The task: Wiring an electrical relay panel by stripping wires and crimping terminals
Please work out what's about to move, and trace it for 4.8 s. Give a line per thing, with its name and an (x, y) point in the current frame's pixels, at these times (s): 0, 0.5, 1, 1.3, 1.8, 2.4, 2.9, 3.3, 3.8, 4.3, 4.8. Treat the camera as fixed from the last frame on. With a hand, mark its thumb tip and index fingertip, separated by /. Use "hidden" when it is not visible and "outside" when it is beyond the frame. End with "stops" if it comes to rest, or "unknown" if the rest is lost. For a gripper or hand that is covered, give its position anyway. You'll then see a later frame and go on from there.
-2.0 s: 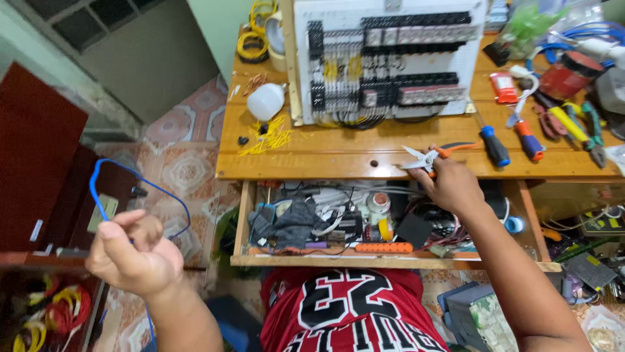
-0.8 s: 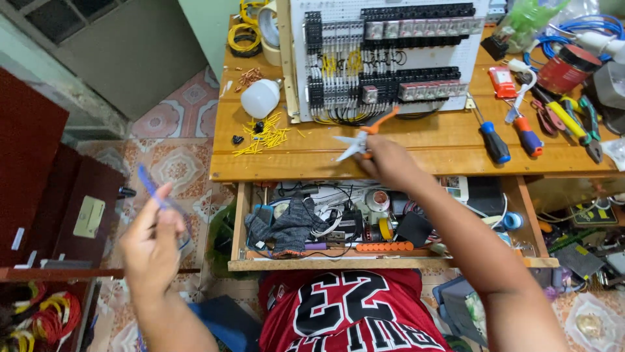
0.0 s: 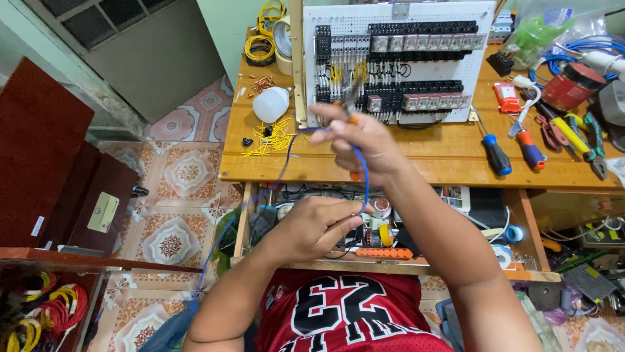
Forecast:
long blue wire: (305, 132) (456, 63) (459, 39) (449, 47) (428, 58) (466, 2) (406, 5) (411, 10) (342, 39) (339, 51) (338, 49)
orange-handled snips: (349, 106) (597, 94) (539, 108) (543, 106) (548, 124) (620, 63) (537, 48) (479, 141) (485, 155) stops
left hand: (359, 221)/(369, 210) (406, 210)/(412, 218) (398, 198)/(411, 197) (407, 182)/(414, 189) (403, 178)/(413, 176) (420, 207)/(423, 206) (415, 144)/(415, 144) (424, 145)/(430, 139) (452, 141)/(457, 135) (460, 140)/(468, 145) (458, 148)/(465, 150)
right hand: (334, 126)/(312, 109) (568, 78)/(579, 64) (504, 107)/(510, 102) (512, 107)/(513, 101) (498, 121)/(517, 114) (537, 49)/(548, 43) (507, 54)/(509, 60) (463, 142)/(450, 151) (469, 154)/(459, 173) (469, 152)/(452, 162) (474, 147)/(458, 170)

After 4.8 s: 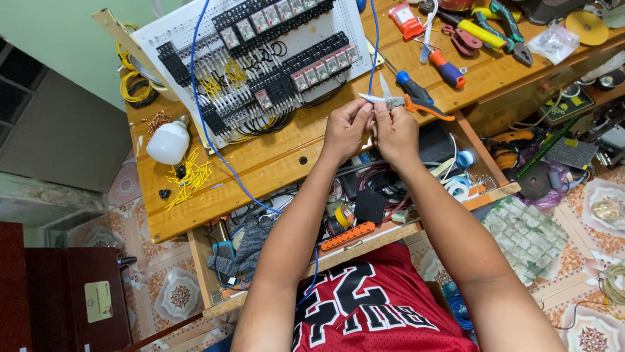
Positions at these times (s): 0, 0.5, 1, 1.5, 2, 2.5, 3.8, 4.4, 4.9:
long blue wire: (192, 64) (225, 60) (226, 61) (225, 62) (233, 66) (213, 175) (154, 97) (155, 99) (159, 99)
orange-handled snips: (394, 102) (396, 101) (401, 104) (398, 104) (416, 71) (360, 64) (369, 107) (361, 104) (378, 88)
left hand: (369, 106)/(377, 104) (369, 101)/(376, 90) (372, 99)/(374, 91) (369, 100)/(370, 95) (375, 106)/(377, 99) (356, 121)/(358, 113) (339, 110)/(341, 104) stops
right hand: (382, 99)/(378, 128) (380, 101)/(371, 129) (385, 103)/(380, 127) (388, 104)/(384, 126) (401, 68)/(388, 88) (342, 90)/(348, 96) (358, 108)/(363, 133) (350, 107)/(353, 128) (365, 87)/(362, 124)

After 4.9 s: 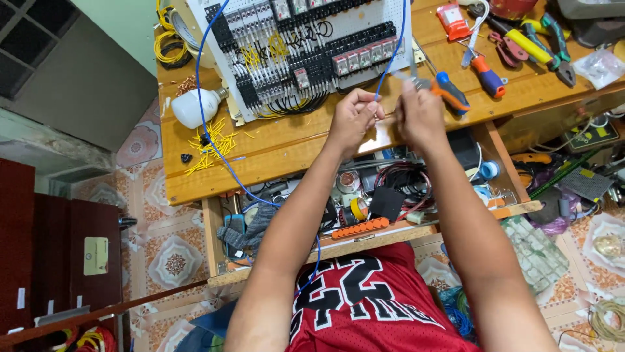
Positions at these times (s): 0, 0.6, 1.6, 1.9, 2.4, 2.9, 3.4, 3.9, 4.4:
long blue wire: (198, 59) (199, 60) (209, 63) (209, 64) (209, 65) (208, 64) (209, 59) (208, 61) (206, 53)
orange-handled snips: (420, 83) (404, 101) (406, 101) (404, 100) (395, 93) (403, 79) (405, 98) (394, 90) (393, 91)
right hand: (407, 80)/(396, 117) (391, 101)/(392, 128) (395, 102)/(394, 131) (392, 99)/(393, 129) (378, 92)/(382, 117) (386, 80)/(396, 108) (389, 101)/(395, 125) (377, 92)/(383, 116) (379, 91)/(377, 116)

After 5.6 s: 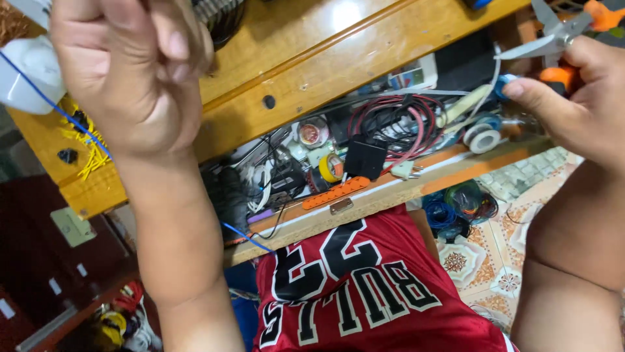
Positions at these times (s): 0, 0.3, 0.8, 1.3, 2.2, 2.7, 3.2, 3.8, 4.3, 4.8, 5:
long blue wire: (49, 103) (197, 257) (32, 222) (40, 241) outside outside outside outside outside outside outside
orange-handled snips: (564, 37) (427, 42) (353, 28) (347, 33) stops
silver utility knife: hidden hidden hidden hidden hidden (427, 56) (296, 96) (370, 45) (358, 67) (350, 46) (351, 46)
left hand: outside/(134, 12) (70, 72)/(109, 87) (116, 135)/(167, 119) (103, 160)/(155, 140) (132, 110)/(157, 108) (145, 106)/(171, 103) (226, 63)/(207, 21) (257, 51)/(290, 52) (321, 29)/(334, 19) (323, 39)/(332, 28) (321, 40)/(332, 30)
right hand: (507, 81)/(525, 63) (415, 78)/(447, 60) (366, 51)/(378, 30) (294, 132)/(306, 131) (253, 182)/(241, 171) (459, 109)/(467, 71) (315, 139)/(288, 71) (375, 62)/(360, 17) (348, 79)/(341, 38) (347, 61)/(345, 23) (342, 58)/(342, 22)

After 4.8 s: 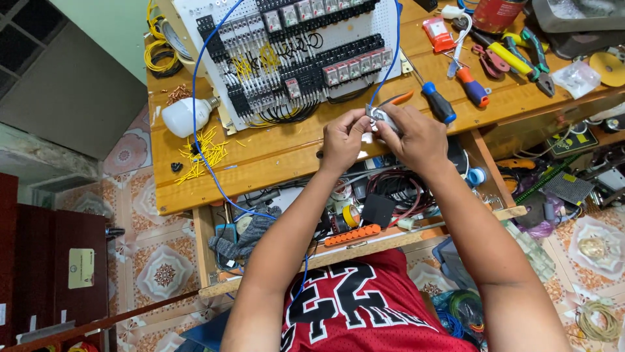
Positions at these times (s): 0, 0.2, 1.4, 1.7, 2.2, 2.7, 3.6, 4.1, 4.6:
long blue wire: (213, 34) (214, 32) (209, 43) (209, 43) (212, 42) (214, 41) (241, 51) (238, 55) (262, 41)
silver utility knife: (382, 118) (382, 119) (377, 111) (376, 112) (399, 93) (401, 103) (333, 143) (378, 143) (407, 114)
left hand: (366, 116)/(372, 112) (365, 116)/(372, 112) (360, 110)/(367, 110) (357, 111)/(362, 107) (376, 118)/(381, 115) (367, 116)/(373, 110) (293, 145)/(298, 143) (284, 143)/(282, 140) (283, 151)/(283, 145)
right hand: (379, 125)/(380, 108) (377, 123)/(379, 107) (373, 116)/(375, 102) (371, 117)/(375, 104) (391, 98)/(395, 84) (390, 107)/(388, 89) (338, 150)/(333, 141) (379, 154)/(376, 135) (400, 126)/(404, 116)

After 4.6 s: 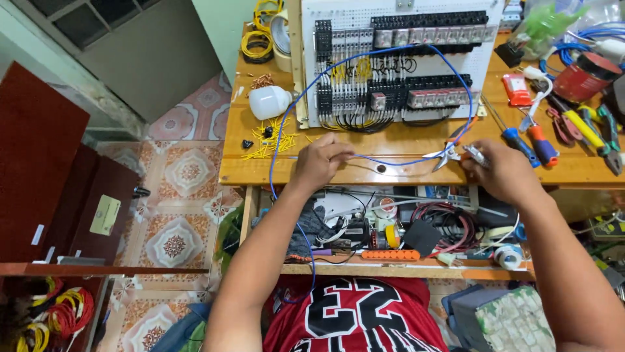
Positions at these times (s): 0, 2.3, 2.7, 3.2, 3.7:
long blue wire: (366, 55) (370, 87) stops

